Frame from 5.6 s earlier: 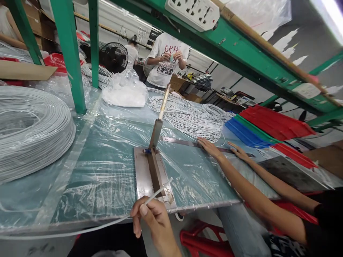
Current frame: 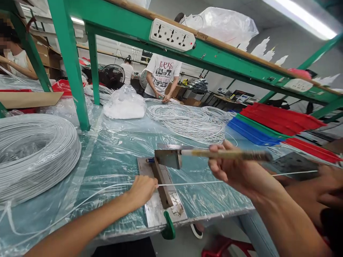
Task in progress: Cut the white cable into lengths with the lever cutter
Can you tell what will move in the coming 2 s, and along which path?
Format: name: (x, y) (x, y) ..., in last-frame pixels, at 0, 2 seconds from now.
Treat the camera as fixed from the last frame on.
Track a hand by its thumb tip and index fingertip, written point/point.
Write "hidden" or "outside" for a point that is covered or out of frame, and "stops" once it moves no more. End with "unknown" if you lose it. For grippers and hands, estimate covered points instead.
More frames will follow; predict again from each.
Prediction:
cutter lever with blade and long handle: (206, 153) (203, 201)
white cable strand: (158, 186) (151, 178)
left hand: (156, 185)/(157, 190) (163, 176)/(155, 182)
right hand: (218, 136)/(209, 149) (224, 217)/(201, 199)

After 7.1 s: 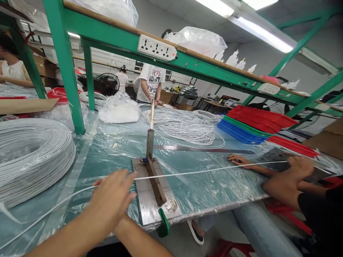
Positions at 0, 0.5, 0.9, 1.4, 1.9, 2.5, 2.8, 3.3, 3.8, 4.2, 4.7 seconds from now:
cutter lever with blade and long handle: (151, 127) (151, 127) (151, 125) (180, 132) (189, 191) (186, 200) (186, 201) (192, 177) (157, 126) (150, 126) (148, 127)
white cable strand: (126, 181) (142, 181) (152, 181) (152, 181) (154, 181) (154, 180) (154, 180) (143, 182) (141, 204) (133, 205) (144, 184)
right hand: (107, 175)/(96, 187) (149, 154)/(143, 162) (156, 106)/(151, 114) (190, 123)/(179, 128) (193, 197)/(190, 193) (181, 210)/(200, 230) (176, 215)/(191, 232) (206, 169)/(189, 170) (168, 102)/(156, 110) (145, 113)/(148, 110) (129, 200)/(129, 229)

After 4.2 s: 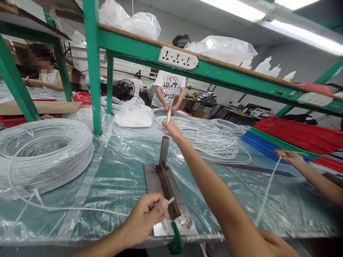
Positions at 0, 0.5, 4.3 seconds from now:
white cable strand: (150, 212) (164, 192) (163, 188)
left hand: (168, 198)/(162, 217) (167, 166)/(172, 176) (167, 187)/(163, 193)
right hand: (162, 120)/(165, 116) (147, 206)/(145, 235) outside

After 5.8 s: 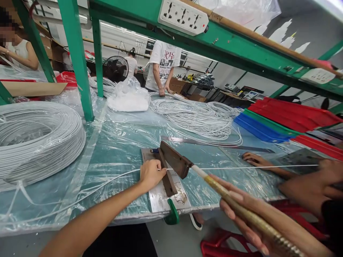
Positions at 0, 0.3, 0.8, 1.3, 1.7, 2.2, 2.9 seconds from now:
cutter lever with blade and long handle: (212, 183) (205, 194) (199, 196) (218, 169) (171, 114) (166, 115) (166, 115)
white cable strand: (162, 169) (162, 169) (159, 170) (153, 168) (151, 191) (135, 162) (184, 205)
left hand: (164, 169)/(160, 173) (164, 169)/(159, 173) (163, 170)/(159, 173) (166, 169)/(164, 172) (173, 181)/(175, 189) (136, 146)/(147, 148) (139, 212)/(145, 208)
right hand: (225, 189)/(209, 181) (210, 209)/(217, 228) (195, 216)/(198, 225) (271, 161)/(216, 162) (195, 81)/(172, 94) (155, 137)/(152, 128) (251, 167)/(249, 192)

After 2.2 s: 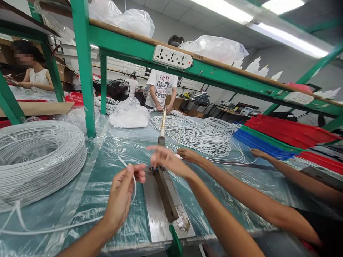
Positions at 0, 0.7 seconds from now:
white cable strand: (133, 182) (182, 231)
left hand: (134, 166)/(145, 167) (137, 239)/(143, 235)
right hand: (152, 156)/(150, 147) (242, 189)/(246, 217)

